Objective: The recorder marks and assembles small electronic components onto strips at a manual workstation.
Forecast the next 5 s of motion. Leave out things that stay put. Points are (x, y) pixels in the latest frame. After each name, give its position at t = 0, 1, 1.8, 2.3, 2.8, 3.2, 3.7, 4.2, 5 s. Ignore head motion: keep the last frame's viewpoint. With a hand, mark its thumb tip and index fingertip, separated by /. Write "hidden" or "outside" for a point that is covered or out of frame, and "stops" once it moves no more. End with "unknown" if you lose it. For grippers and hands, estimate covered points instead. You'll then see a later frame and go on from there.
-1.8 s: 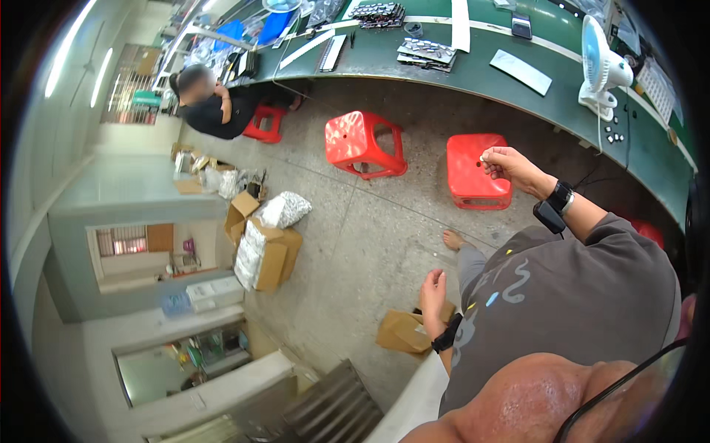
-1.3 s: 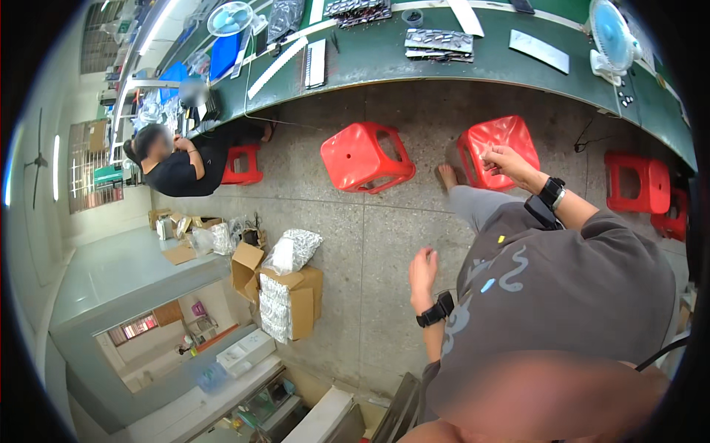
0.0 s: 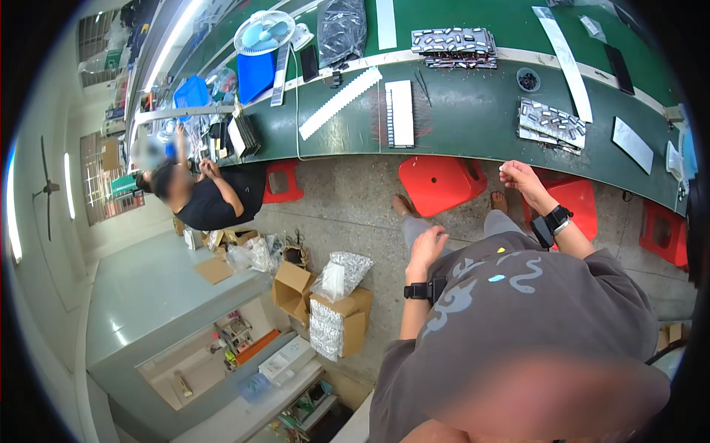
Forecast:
small silver and black component: (501, 168) hidden hidden hidden (531, 170) (538, 182) (537, 188) (533, 181) (492, 133)
open clear bag of black pads: hidden outside outside outside outside outside (448, 3) (444, 2) (430, 4)
handful of black pads: hidden hidden hidden hidden hidden hidden hidden (441, 1) (451, 93)
left hand: (444, 235)/(440, 230) (494, 28)/(499, 18) outside outside outside (446, 3)/(447, 1) (437, 10)/(435, 7) (442, 5)/(443, 1) (456, 96)/(459, 96)
right hand: (504, 166)/(502, 171) (593, 158)/(586, 156) (574, 251)/(570, 249) (566, 199)/(564, 199) (537, 170)/(534, 171) (541, 183)/(538, 184) (540, 189)/(537, 190) (537, 182)/(534, 184) (494, 134)/(492, 137)

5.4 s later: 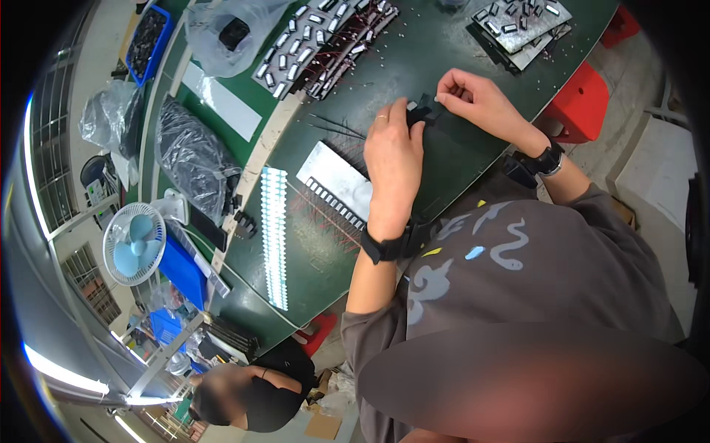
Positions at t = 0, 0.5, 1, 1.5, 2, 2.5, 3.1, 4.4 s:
small silver and black component: (437, 99) (429, 94) (427, 93) (428, 93) (392, 117) (365, 141) (359, 143) (353, 145)
left hand: (418, 124)/(407, 109) (435, 153)/(430, 139) (432, 140)/(427, 128) (431, 136)/(423, 123) (401, 129)/(379, 109) (373, 148)/(358, 136) (368, 148)/(352, 138) (350, 152)/(348, 140)
right hand: (441, 100)/(445, 97) (433, 90)/(439, 88) (430, 89)/(437, 85) (431, 88)/(438, 85) (397, 115)/(401, 113) (367, 137)/(374, 135) (361, 143)/(368, 139) (361, 145)/(365, 140)

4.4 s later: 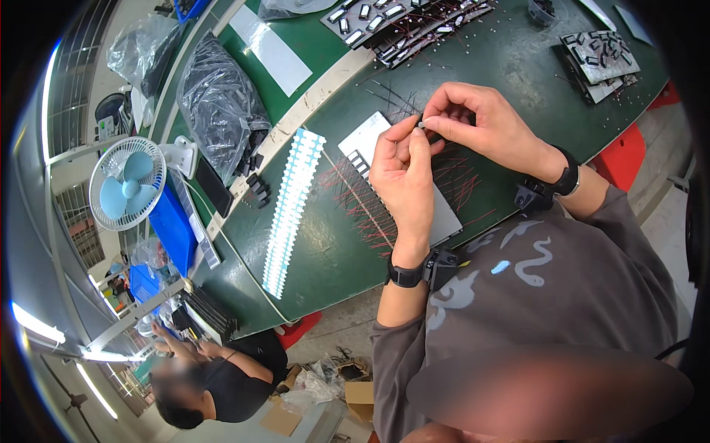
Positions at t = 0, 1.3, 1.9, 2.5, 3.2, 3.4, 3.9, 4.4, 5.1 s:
small silver and black component: (422, 124) (416, 125) (421, 144) (319, 166) (330, 161) (340, 159) (347, 159) (347, 159) (319, 161)
black tweezers: (394, 97) (394, 97) (394, 97) (390, 85) (383, 131) (369, 151) (370, 154) (372, 152) (383, 138)
left hand: (416, 130)/(415, 117) (406, 130)/(408, 121) (410, 149)/(411, 139) (313, 174)/(312, 157) (324, 167)/(325, 153) (337, 166)/(335, 148) (345, 167)/(344, 148) (348, 166)/(346, 150) (317, 169)/(317, 149)
right hand: (433, 125)/(437, 122) (434, 122)/(432, 119) (435, 141)/(440, 137) (403, 88)/(408, 76) (381, 135)/(371, 127) (381, 153)/(372, 148) (385, 158)/(376, 152) (385, 157)/(378, 151) (383, 145)/(376, 134)

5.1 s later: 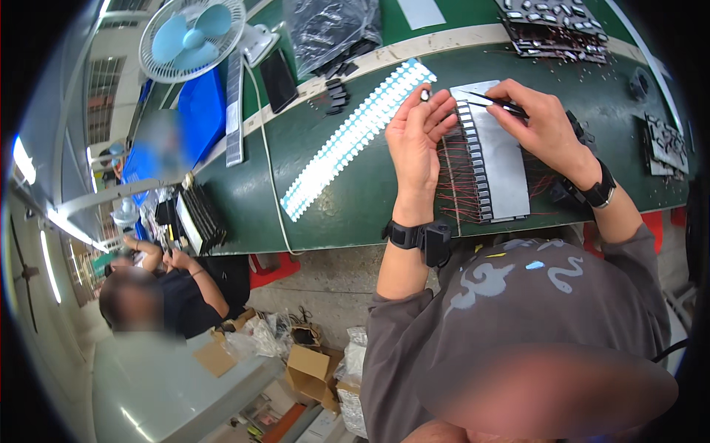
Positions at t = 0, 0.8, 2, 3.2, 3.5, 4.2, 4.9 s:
small silver and black component: (425, 95) (435, 85) (432, 108) (449, 106) (453, 109) (442, 111) (439, 113)
black tweezers: (499, 104) (501, 94) (527, 139) (521, 138) (523, 135) (510, 137) (518, 147)
left hand: (423, 100)/(425, 86) (431, 93)/(432, 78) (432, 114)/(428, 98) (447, 113)/(448, 96) (450, 117)/(451, 99) (446, 118)/(444, 100) (445, 117)/(437, 97)
right hand: (498, 110)/(496, 98) (506, 97)/(495, 85) (497, 138)/(483, 121) (495, 136)/(488, 120) (498, 132)/(491, 117) (490, 137)/(485, 127) (493, 149)/(490, 138)

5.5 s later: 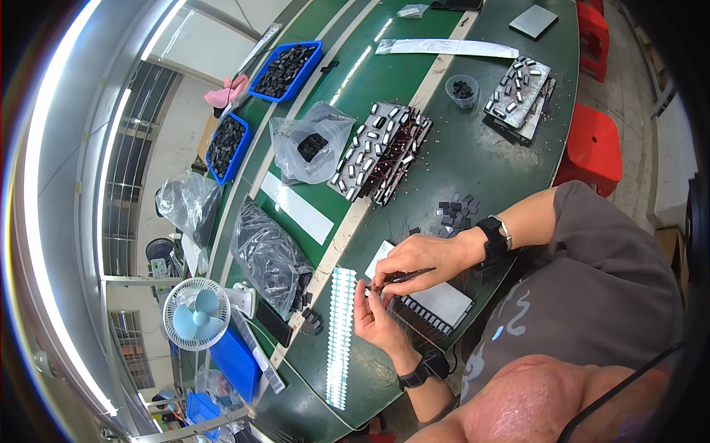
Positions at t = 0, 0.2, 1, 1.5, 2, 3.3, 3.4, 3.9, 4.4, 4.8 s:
small silver and black component: (368, 291) (369, 292) (372, 286) (372, 290) (373, 285) (345, 307) (335, 323) (328, 343) (331, 324) (336, 301)
black tweezers: (405, 277) (407, 277) (412, 273) (412, 276) (416, 279) outside outside hidden hidden hidden
left hand: (370, 294)/(360, 281) (371, 293)/(361, 281) (373, 290)/(364, 277) (373, 293)/(363, 279) (373, 292)/(363, 279) (347, 304)/(332, 300) (340, 316)/(319, 318) (337, 343)/(326, 342) (336, 308)/(324, 304) (338, 302)/(325, 296)
right hand: (393, 292)/(387, 284) (394, 292)/(389, 283) (397, 289)/(389, 283) (396, 292)/(391, 285) (400, 298)/(394, 296) outside outside (419, 8)/(420, 7) (308, 50)/(307, 48) (225, 188)/(223, 185)

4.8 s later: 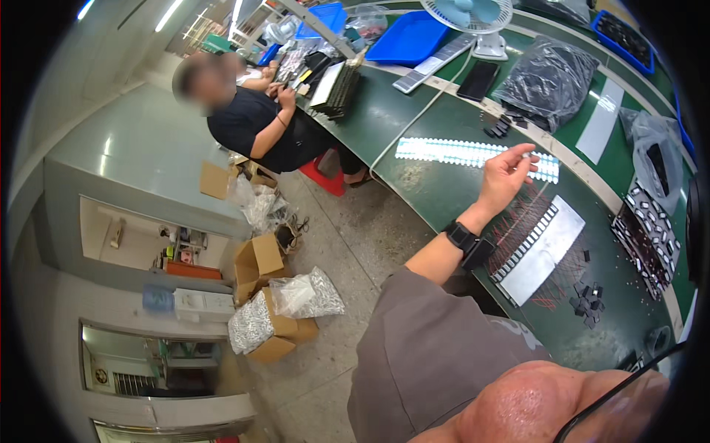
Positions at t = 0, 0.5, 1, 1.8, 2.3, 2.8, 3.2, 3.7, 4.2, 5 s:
small silver and black component: (526, 156) (519, 154) (508, 156) (517, 163) (516, 167) (512, 160) (514, 159) (523, 157) (604, 151) (583, 258)
open clear bag of black pads: (655, 158) (655, 158) (650, 147) (665, 137) (659, 160) (657, 154) (660, 159) stops
black tweezers: hidden hidden (675, 180) hidden (680, 220) (683, 205) hidden (663, 348) (650, 362) (631, 370)
small clear cup of black parts: (659, 339) (659, 339) (659, 339) (659, 339) (659, 339) (659, 339) (659, 339) (662, 332) (648, 345) (633, 334)
left hand: (526, 159)/(530, 145) (519, 158)/(522, 144) (514, 161)/(518, 147) (518, 167)/(524, 152) (516, 171)/(522, 157) (513, 163)/(517, 150) (514, 163)/(518, 148) (526, 160)/(529, 145) (603, 148)/(610, 146) (581, 253)/(588, 253)

